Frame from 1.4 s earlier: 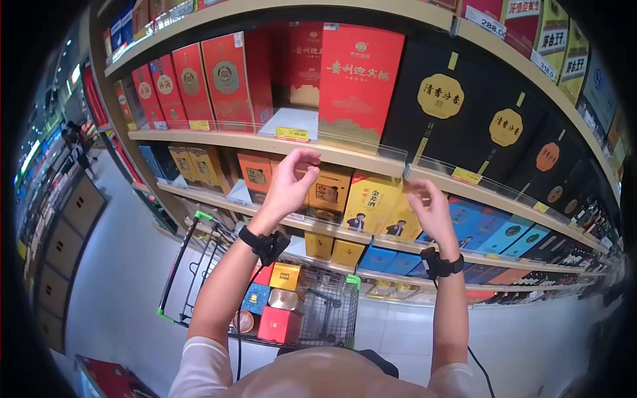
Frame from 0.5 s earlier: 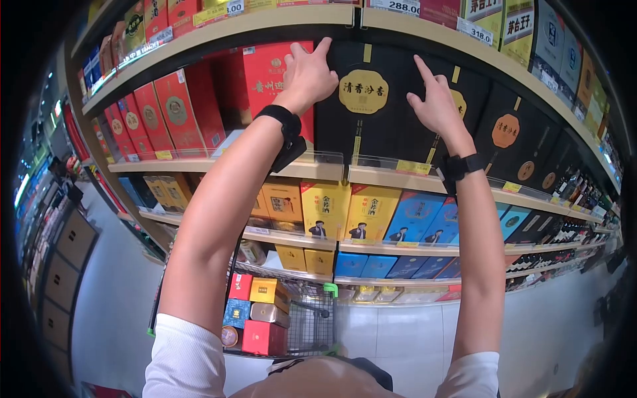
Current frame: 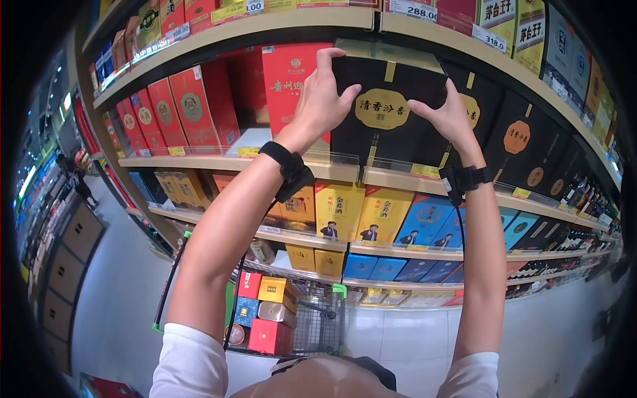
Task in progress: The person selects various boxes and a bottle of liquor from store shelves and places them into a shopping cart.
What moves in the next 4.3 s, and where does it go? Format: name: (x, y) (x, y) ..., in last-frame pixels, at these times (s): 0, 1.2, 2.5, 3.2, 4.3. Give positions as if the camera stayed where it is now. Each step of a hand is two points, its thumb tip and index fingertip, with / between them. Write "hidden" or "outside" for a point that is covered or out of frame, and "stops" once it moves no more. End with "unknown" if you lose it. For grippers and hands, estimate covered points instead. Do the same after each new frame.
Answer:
black liquor box with gold label and top: (383, 111) (388, 121) (313, 294) (310, 294) (318, 296)
left hand: (358, 87)/(337, 54) (322, 108)/(317, 62) (293, 306)/(293, 287) (292, 300)/(288, 282) (265, 303)/(265, 295)
right hand: (407, 104)/(432, 74) (426, 97)/(440, 83) (323, 309)/(333, 287) (318, 307)/(327, 291) (348, 320)/(349, 315)

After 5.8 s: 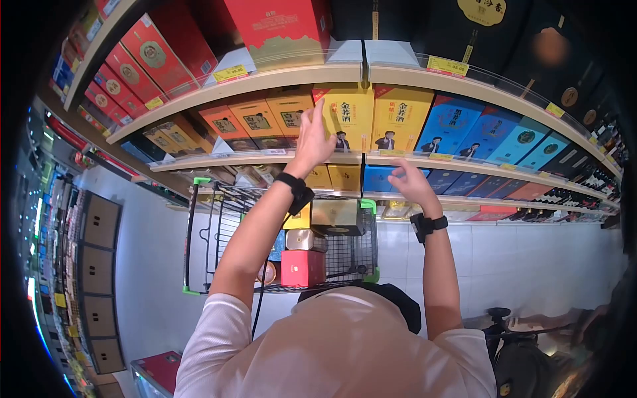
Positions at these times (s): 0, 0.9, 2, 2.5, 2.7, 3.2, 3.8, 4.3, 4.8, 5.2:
yellow liquor box with man's portrait: (347, 119) (344, 118) (346, 114) (347, 127) (348, 123) (344, 109) (345, 151) (341, 221) (336, 245) (340, 246)
left hand: (332, 135)/(323, 99) (313, 113)/(313, 89) (326, 143)/(307, 101) (328, 152)/(311, 107) (327, 156)/(306, 103) (279, 66)/(286, 56) (275, 119)/(273, 93) (314, 244)/(302, 199) (318, 252)/(316, 234) (326, 251)/(328, 240)
right hand: (390, 178)/(394, 164) (369, 117)/(381, 95) (357, 139)/(373, 99) (351, 155)/(376, 110) (354, 156)/(380, 106) (370, 59)/(380, 40) (363, 102)/(383, 83) (349, 232)/(352, 214) (351, 247)/(349, 250) (348, 250)/(350, 248)

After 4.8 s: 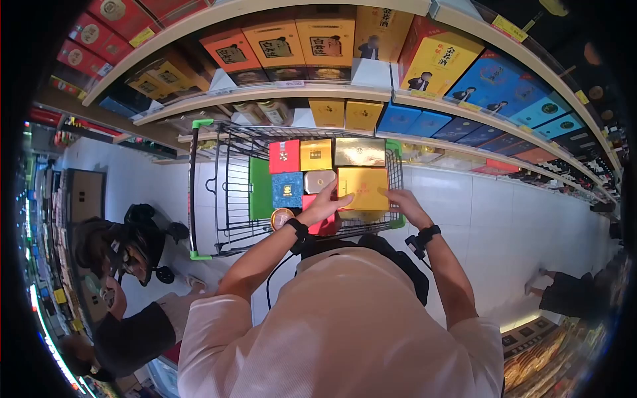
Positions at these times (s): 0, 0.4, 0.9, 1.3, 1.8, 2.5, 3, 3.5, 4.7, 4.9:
yellow liquor box with man's portrait: (362, 189) (359, 191) (352, 186) (441, 188) stops
wire shopping cart with green trim: (294, 187) (294, 187) (294, 187) (300, 186) (302, 187) (299, 187) (306, 195) (335, 202) (386, 189) (387, 185)
left hand: (353, 197)/(345, 177) (351, 195)/(350, 183) (345, 193)/(343, 180) (326, 192)/(320, 183) (303, 233)/(298, 229) (307, 262)/(302, 242) (317, 273)/(315, 254) (343, 284)/(346, 264) (407, 271)/(415, 248) (409, 263)/(414, 244)
right hand: (386, 191)/(379, 194) (376, 194)/(375, 192) (368, 193)/(365, 184) (392, 204)/(392, 202) (404, 219)/(399, 214) (399, 242)/(393, 225) (412, 255)/(402, 240) (435, 265)/(425, 248) (471, 256)/(469, 235) (477, 246)/(476, 228)

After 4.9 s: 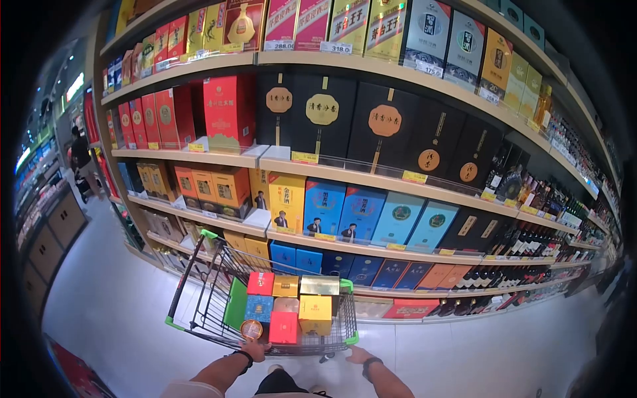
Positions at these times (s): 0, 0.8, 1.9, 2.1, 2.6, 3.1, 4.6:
gold Moutai Prince box with diagonal stripe: (385, 26) (385, 26) (386, 43) (385, 43) (387, 37) (390, 27) (328, 164)
left hand: (261, 357)/(271, 345) (320, 159)/(317, 143) (377, 36)/(374, 31) (376, 40)/(377, 38) (382, 38)/(377, 32) (384, 38)/(366, 20) (327, 147)/(323, 100)
right hand: (345, 359)/(347, 345) (386, 147)/(386, 142) (398, 25)/(393, 20) (390, 22)/(387, 19) (395, 25)/(396, 18) (392, 27)/(412, 15) (342, 133)/(348, 116)

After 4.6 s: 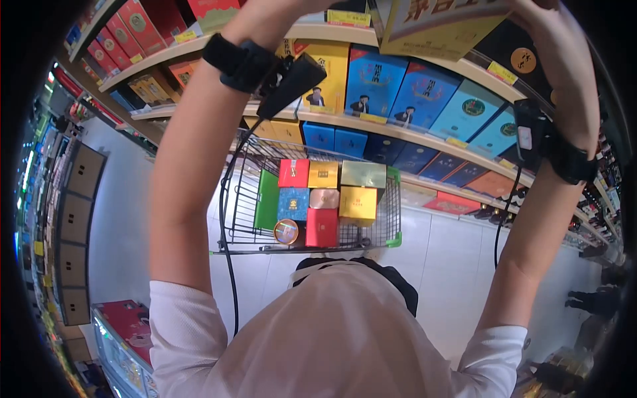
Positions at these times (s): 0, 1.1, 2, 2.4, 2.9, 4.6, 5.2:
gold Moutai Prince box with diagonal stripe: (438, 22) (379, 208) (360, 220) (355, 226) (359, 222) (383, 254) (383, 254)
wire shopping cart with green trim: (304, 199) (304, 199) (304, 199) (304, 199) (304, 199) (324, 202) (323, 204)
right hand: outside (388, 231)/(385, 189) (365, 238)/(361, 209) (372, 242)/(369, 215) (398, 261)/(400, 245) (387, 250)/(381, 243) (395, 258)/(389, 252)

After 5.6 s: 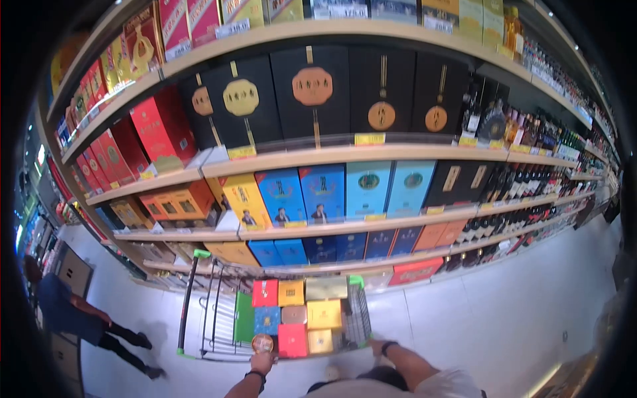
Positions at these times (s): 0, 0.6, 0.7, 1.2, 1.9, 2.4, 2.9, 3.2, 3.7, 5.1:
pale gold whisky box: (470, 19) (470, 19) (470, 19) (470, 19) (470, 19) (470, 19) (470, 19) (470, 19) (470, 19) (493, 15)
wire shopping cart with green trim: (274, 312) (337, 317) (353, 315) (397, 300) (408, 279) (515, 218) stops
left hand: (273, 359)/(272, 359) (314, 365)/(310, 364) (322, 363)/(320, 363) (356, 357)/(351, 356) (376, 350)/(370, 345) (394, 286)/(388, 283) (443, 132)/(437, 121) (466, 77)/(460, 63) (476, 54)/(470, 29) (493, 44)/(479, 19)
right hand: (374, 352)/(364, 346) (410, 346)/(402, 340) (419, 345)/(408, 334) (438, 332)/(430, 320) (444, 327)/(438, 319) (455, 257)/(456, 257) (488, 148)/(484, 143) (503, 98)/(502, 87) (506, 29)/(508, 16) (501, 7)/outside

